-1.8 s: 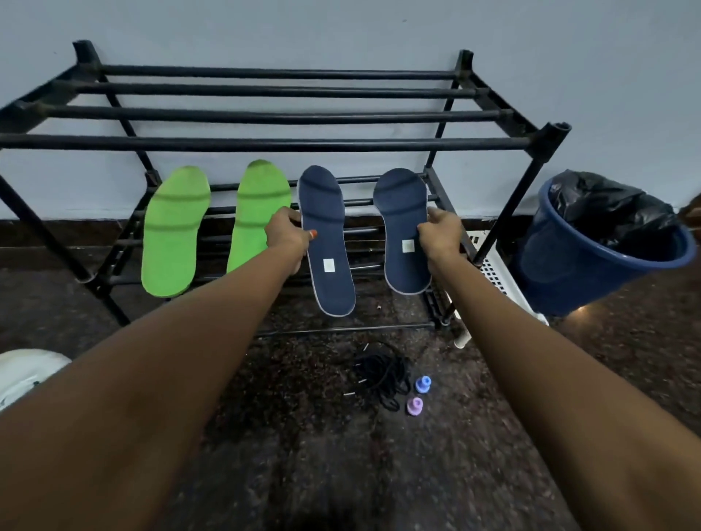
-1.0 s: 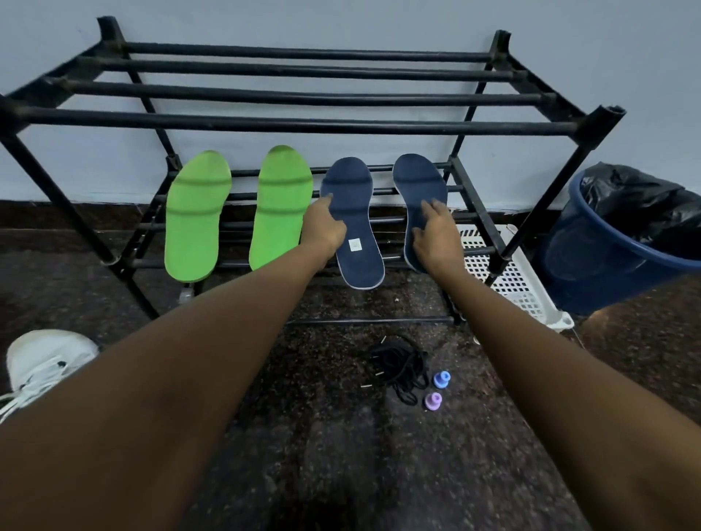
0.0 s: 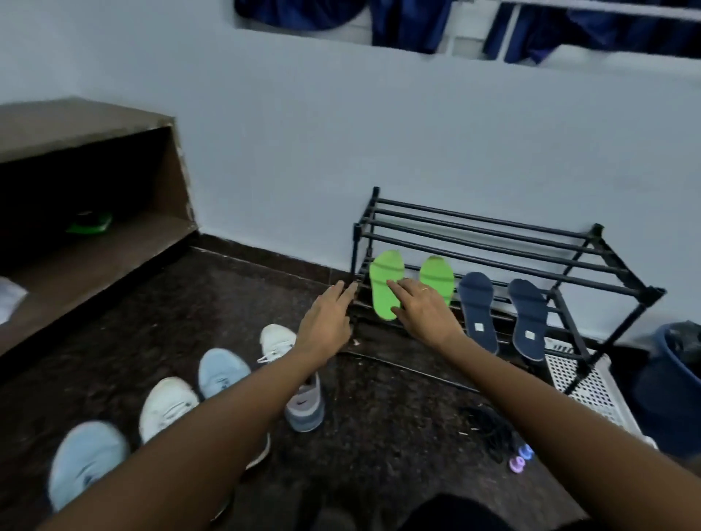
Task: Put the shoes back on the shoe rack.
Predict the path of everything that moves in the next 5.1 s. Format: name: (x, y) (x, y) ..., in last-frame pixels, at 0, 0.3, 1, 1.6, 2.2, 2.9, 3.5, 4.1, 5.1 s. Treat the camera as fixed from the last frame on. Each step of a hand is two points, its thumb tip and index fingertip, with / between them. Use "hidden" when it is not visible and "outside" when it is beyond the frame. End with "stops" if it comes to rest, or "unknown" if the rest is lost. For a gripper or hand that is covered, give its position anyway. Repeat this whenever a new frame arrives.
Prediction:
light blue sneaker: (88, 465) (88, 465) (88, 465) (93, 498) (77, 471) (144, 317) (337, 208) (417, 189) (408, 211)
light blue sneaker: (227, 383) (227, 383) (227, 383) (237, 401) (235, 393) (269, 275) (446, 207) (487, 213) (471, 218)
left hand: (345, 311)/(351, 273) (237, 349)/(243, 304) (124, 504)/(120, 458) outside (114, 520)/(114, 513) (171, 364)/(176, 355) (360, 254)/(361, 248) (431, 213)/(426, 208) (418, 210)/(416, 199)
right hand: (401, 330)/(397, 293) (313, 358)/(300, 322) (233, 454)/(226, 422) (253, 466)/(241, 442) (249, 427)/(241, 421) (284, 329)/(275, 321) (460, 259)/(453, 245) (498, 234)/(496, 222) (479, 221)/(477, 205)

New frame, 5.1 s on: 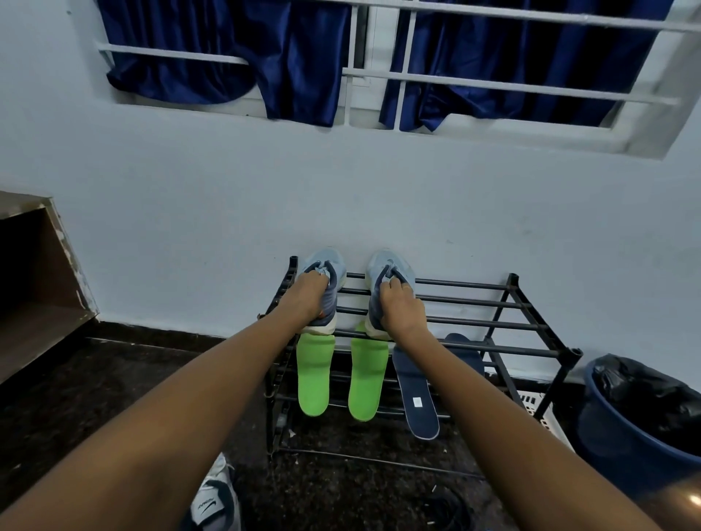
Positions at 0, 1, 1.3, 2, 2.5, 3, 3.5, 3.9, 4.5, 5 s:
white Nike sneaker: outside outside outside outside outside (89, 501) (102, 383) (154, 308) (401, 249) (462, 286)
white Nike sneaker: (214, 501) (214, 501) (214, 501) (210, 502) (220, 511) (218, 435) (231, 345) (285, 293) (485, 270) (527, 295)
left hand: (323, 297)/(322, 283) outside/(105, 494) outside outside outside outside (89, 476)/(96, 455) (170, 378)/(158, 376) (433, 296)/(423, 286) (488, 318)/(483, 310)
right hand: (390, 302)/(386, 283) (179, 496)/(171, 455) outside outside/(210, 519) outside (212, 495)/(211, 482) (232, 497)/(224, 456) (275, 372)/(278, 346) (511, 314)/(514, 307) (551, 319)/(553, 313)

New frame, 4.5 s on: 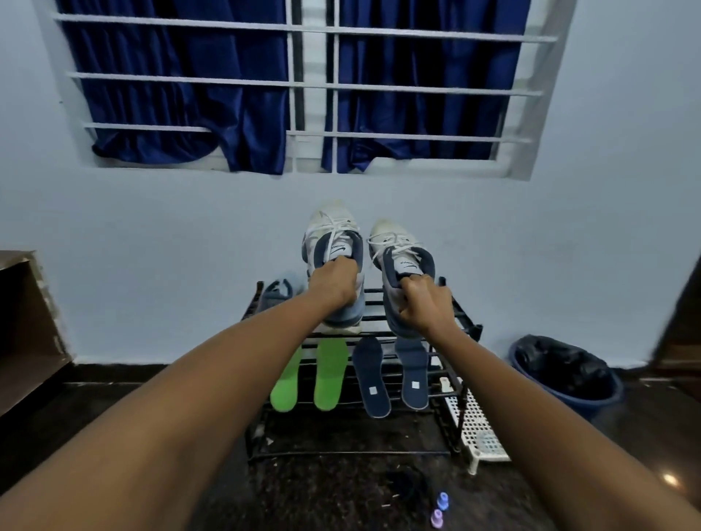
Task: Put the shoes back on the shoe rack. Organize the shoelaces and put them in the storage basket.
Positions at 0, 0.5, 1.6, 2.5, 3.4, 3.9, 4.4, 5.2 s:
white Nike sneaker: (334, 261) (391, 286) (389, 300) (382, 308) (382, 308) (382, 308) (382, 308) hidden
white Nike sneaker: (402, 272) (444, 289) (434, 302) (428, 299) (428, 299) (428, 299) (428, 299) hidden
white plastic storage basket: (479, 425) (479, 425) (479, 425) (479, 425) (479, 425) (489, 423) (492, 442) (519, 507)
left hand: (350, 287)/(344, 282) (402, 304)/(400, 300) (401, 310)/(397, 290) (451, 351)/(440, 313) (468, 395)/(458, 366) (470, 398)/(458, 368) (461, 390)/(458, 368) (463, 397)/(458, 370)
right hand: (401, 293)/(406, 289) (443, 299)/(447, 295) (439, 303)/(435, 284) (455, 345)/(464, 310) (487, 457)/(487, 430) (488, 463)/(483, 439) (501, 517)/(498, 497) outside

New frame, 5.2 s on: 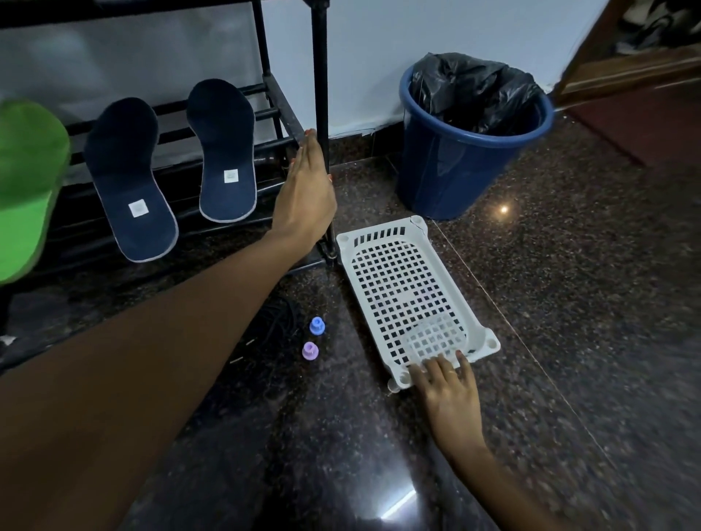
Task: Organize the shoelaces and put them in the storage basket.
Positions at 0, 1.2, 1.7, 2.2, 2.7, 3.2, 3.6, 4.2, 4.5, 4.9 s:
black shoelace: (271, 326) (271, 326) (271, 326) (245, 324) (263, 289) (256, 313) (255, 313) (276, 293) (282, 263) (233, 236)
left hand: (321, 176)/(307, 124) (247, 337)/(255, 294) (220, 366)/(225, 332) (223, 340)/(232, 346) (136, 310)/(152, 305) (202, 287)/(209, 289) (219, 282)/(235, 278) (143, 319)/(144, 314) (158, 324)/(167, 317) (175, 325)/(183, 319)
right hand: (431, 386)/(420, 372) (320, 338)/(320, 322) (263, 351)/(265, 349) (257, 342)/(252, 341) (313, 287)/(313, 281) (247, 292)/(245, 284) (228, 294)/(229, 293) (331, 272)/(330, 266) (298, 234)/(302, 255) (170, 210)/(166, 229)

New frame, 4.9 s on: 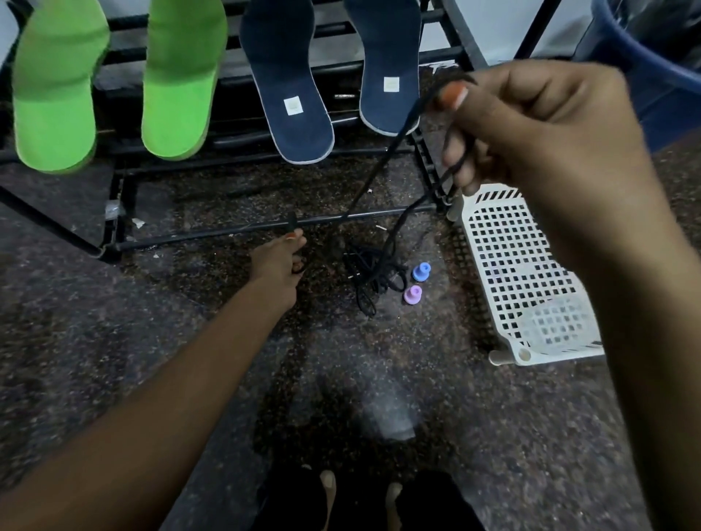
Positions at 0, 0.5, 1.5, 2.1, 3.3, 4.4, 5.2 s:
black shoelace: (394, 153) (359, 290) (373, 281) (367, 292) (365, 262) (381, 266) (366, 257)
left hand: (298, 239)/(302, 236) (325, 248)/(333, 249) (357, 233)/(373, 234) (369, 236)/(376, 231) (365, 222)/(382, 207) (379, 255)/(402, 256) (367, 240)/(383, 229)
right hand: (439, 85)/(429, 110) (373, 263)/(371, 268) (373, 230)/(367, 211) (368, 263)/(361, 259) (357, 273)/(356, 282) (397, 234)/(391, 231) (359, 284)/(355, 284)

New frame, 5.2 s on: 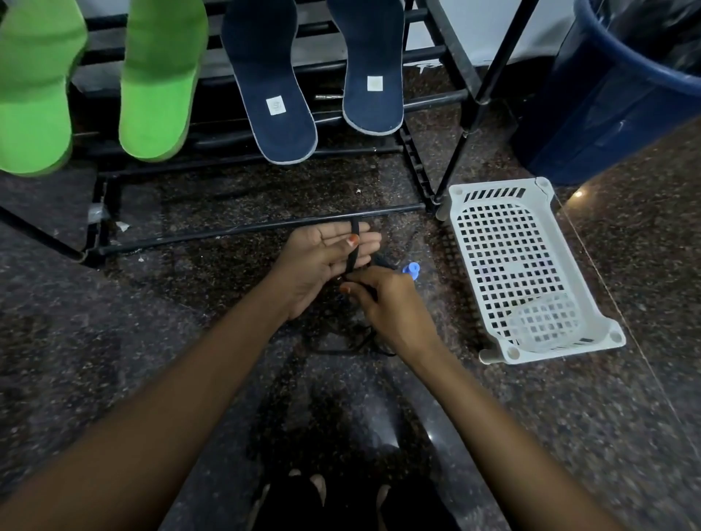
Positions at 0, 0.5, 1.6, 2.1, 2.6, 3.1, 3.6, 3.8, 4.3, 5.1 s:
black shoelace: (353, 257) (362, 273) (349, 248) (357, 265) (368, 269) (358, 249) (360, 264) (361, 275) (367, 271) (356, 261)
left hand: (353, 240)/(369, 229) (357, 254)/(372, 248) (348, 221)/(366, 216) (357, 253)/(369, 248) (371, 253)/(393, 259) (360, 230)/(379, 225) (362, 254)/(370, 251) (364, 260)/(383, 268) (371, 254)/(396, 262) (361, 249)/(375, 247)
right hand: (345, 284)/(341, 285) (375, 252)/(362, 250) (344, 271)/(347, 295) (361, 264)/(355, 262) (388, 238)/(382, 230) (347, 280)/(350, 304) (368, 268)/(359, 268) (381, 253)/(372, 252) (385, 249)/(378, 245) (354, 288)/(351, 284)

